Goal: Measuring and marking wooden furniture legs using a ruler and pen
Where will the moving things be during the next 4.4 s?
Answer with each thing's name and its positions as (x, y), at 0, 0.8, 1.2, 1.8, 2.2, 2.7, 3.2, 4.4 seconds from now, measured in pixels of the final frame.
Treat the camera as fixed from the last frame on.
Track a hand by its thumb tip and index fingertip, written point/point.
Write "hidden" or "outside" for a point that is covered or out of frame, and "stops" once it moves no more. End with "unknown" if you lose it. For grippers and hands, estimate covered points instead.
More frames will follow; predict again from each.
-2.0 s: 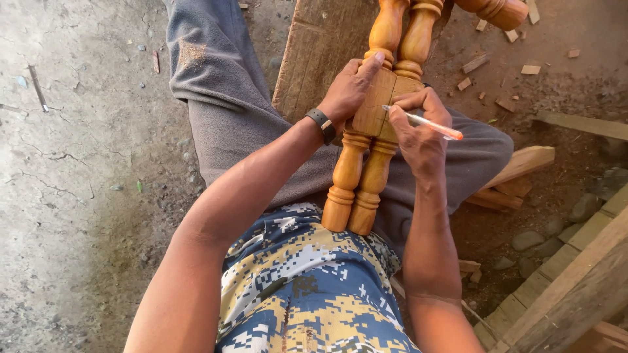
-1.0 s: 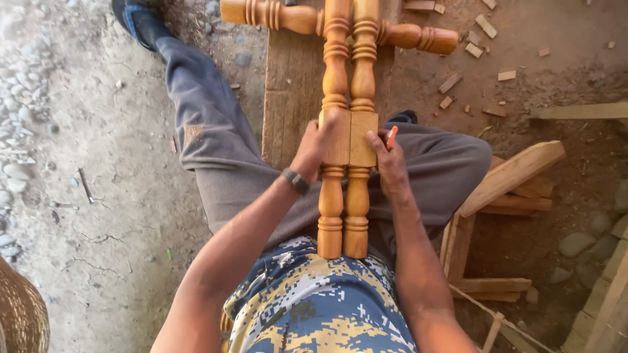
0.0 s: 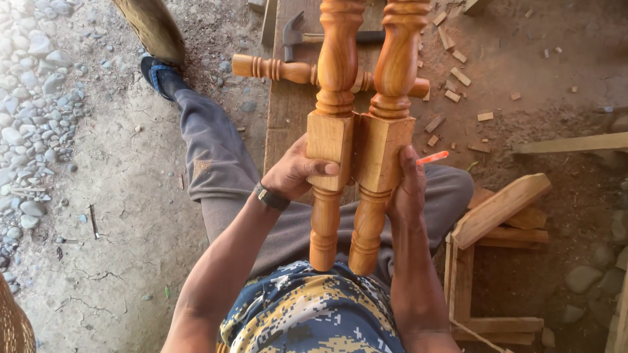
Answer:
turned wooden furniture leg: (330, 149) (327, 153) (317, 149) (347, 170) (342, 178) (352, 164) (354, 165) hidden
turned wooden furniture leg: (383, 152) (362, 157) (348, 162) (310, 174) (304, 184) (314, 188) (318, 189) hidden
pen with orange end: (428, 160) (403, 170) (375, 181) (458, 213) (410, 205) (380, 205) (374, 204) (404, 205)
left hand: (335, 171)/(338, 130) (331, 140)/(329, 116) (322, 134)/(312, 124) (292, 138)/(313, 130) (287, 143)/(307, 135) (256, 165)/(278, 153) (253, 167)/(276, 155) unknown
right hand: (407, 152)/(397, 146) (363, 154)/(379, 132) (331, 169)/(371, 141) (472, 184)/(428, 165) (373, 190)/(371, 186) (334, 189)/(339, 189) (335, 184)/(338, 186) (366, 180)/(372, 181)

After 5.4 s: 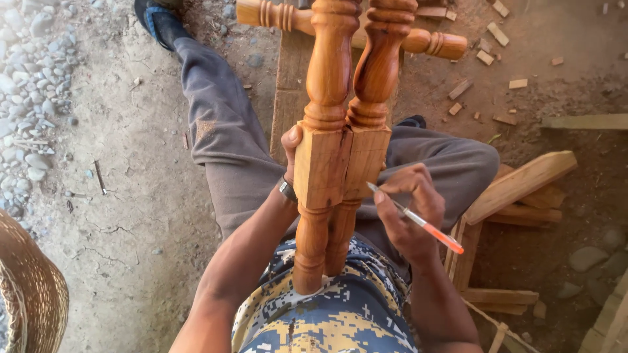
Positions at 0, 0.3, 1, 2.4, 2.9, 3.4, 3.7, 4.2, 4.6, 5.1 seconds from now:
turned wooden furniture leg: hidden (312, 121) (329, 128) (338, 138) (340, 136) (337, 137) (336, 134) stops
turned wooden furniture leg: hidden (340, 125) (363, 131) (368, 141) (372, 140) (370, 142) (368, 139) stops
pen with orange end: (416, 218) (404, 185) (392, 167) (393, 164) (399, 149) (445, 141) (413, 126) (406, 121) (408, 122) (403, 136)
right hand: (380, 188)/(386, 192) (377, 158)/(379, 131) (347, 165)/(385, 121) (371, 159)/(374, 148) (370, 150)/(378, 140) (451, 120)/(421, 116) (383, 128)/(383, 124) (373, 123)/(374, 124) (373, 123)/(376, 122) (369, 137)/(373, 137)

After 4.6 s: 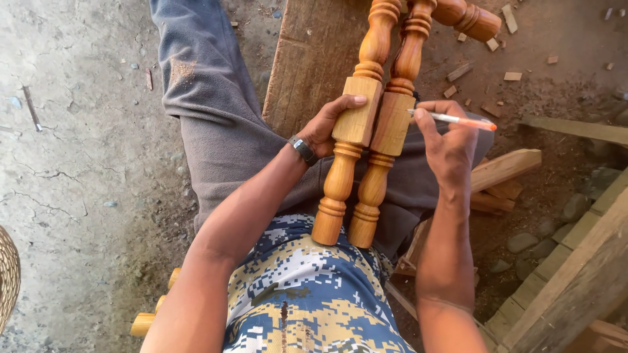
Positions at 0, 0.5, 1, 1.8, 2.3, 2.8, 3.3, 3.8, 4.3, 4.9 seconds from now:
turned wooden furniture leg: (357, 112) (357, 109) (355, 112) (355, 111) (356, 110) (391, 90) (384, 63) (353, 101) (356, 87) (359, 92)
turned wooden furniture leg: (394, 124) (393, 121) (389, 124) (390, 124) (390, 122) (422, 94) (446, 38) (364, 71) (363, 56) (369, 65)
pen with orange end: (452, 119) (442, 133) (417, 121) (418, 125) (420, 125) (457, 102) (461, 50) (375, 68) (379, 54) (388, 67)
left hand: (358, 102)/(367, 104) (357, 101)/(367, 104) (352, 102)/(363, 103) (351, 102)/(361, 102) (353, 102)/(361, 101) (408, 92)/(400, 60) (417, 65)/(383, 34) (355, 107)/(349, 115) (350, 90)/(344, 102) (347, 105)/(343, 108)
right hand: (412, 112)/(414, 110) (404, 126)/(406, 127) (406, 111)/(401, 106) (405, 113)/(401, 110) (414, 116)/(398, 123) (448, 89)/(421, 99) (439, 42)/(452, 1) (369, 66)/(361, 54) (371, 49)/(361, 39) (386, 58)/(388, 34)

